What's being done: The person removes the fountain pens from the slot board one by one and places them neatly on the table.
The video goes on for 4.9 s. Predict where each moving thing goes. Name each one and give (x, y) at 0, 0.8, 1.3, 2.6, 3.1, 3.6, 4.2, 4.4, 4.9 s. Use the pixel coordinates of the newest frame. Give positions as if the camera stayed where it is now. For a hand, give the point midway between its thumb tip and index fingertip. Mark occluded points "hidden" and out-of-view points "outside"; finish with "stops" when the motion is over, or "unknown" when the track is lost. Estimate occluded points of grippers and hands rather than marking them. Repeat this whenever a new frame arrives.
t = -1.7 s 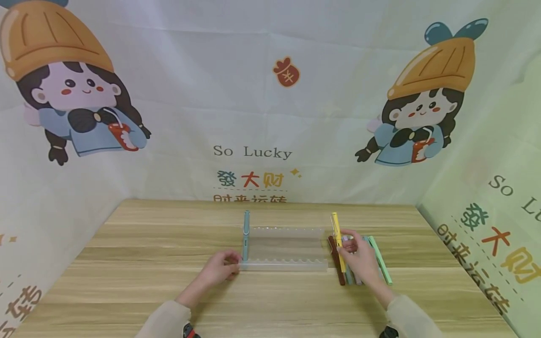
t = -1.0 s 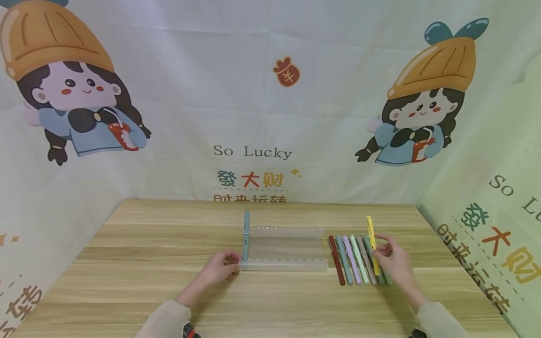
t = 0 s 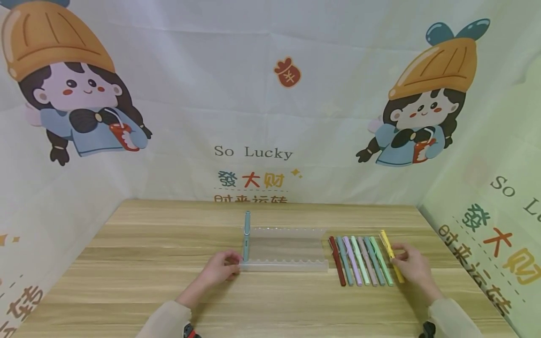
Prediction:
right hand: (377, 248) (375, 251) (371, 241) (316, 242) (296, 241) (276, 241) (259, 234) (255, 232) (246, 228)

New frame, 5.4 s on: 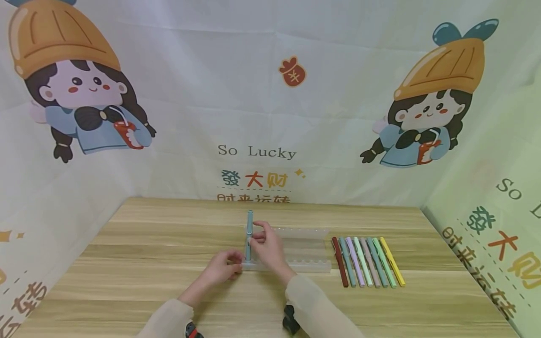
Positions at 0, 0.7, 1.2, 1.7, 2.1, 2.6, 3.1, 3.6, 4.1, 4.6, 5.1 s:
blue fountain pen: (249, 236) (249, 235) (254, 230) (270, 233) (283, 235) (299, 238) (316, 241) (333, 244) (352, 244) (371, 247) (392, 253)
right hand: (246, 226) (247, 224) (252, 218) (266, 219) (277, 222) (291, 224) (307, 227) (323, 230) (340, 231) (356, 232) (376, 237)

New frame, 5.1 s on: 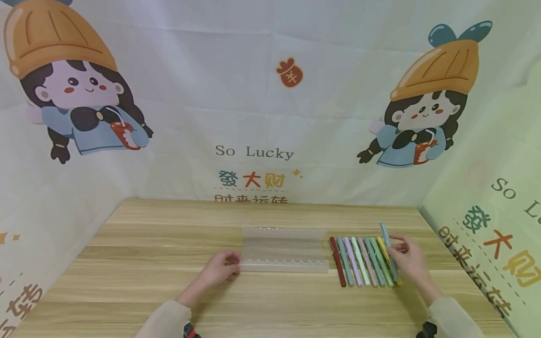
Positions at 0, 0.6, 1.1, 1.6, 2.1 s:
blue fountain pen: (390, 253) (405, 260) (400, 262) stops
right hand: (373, 236) (387, 245) (384, 246) stops

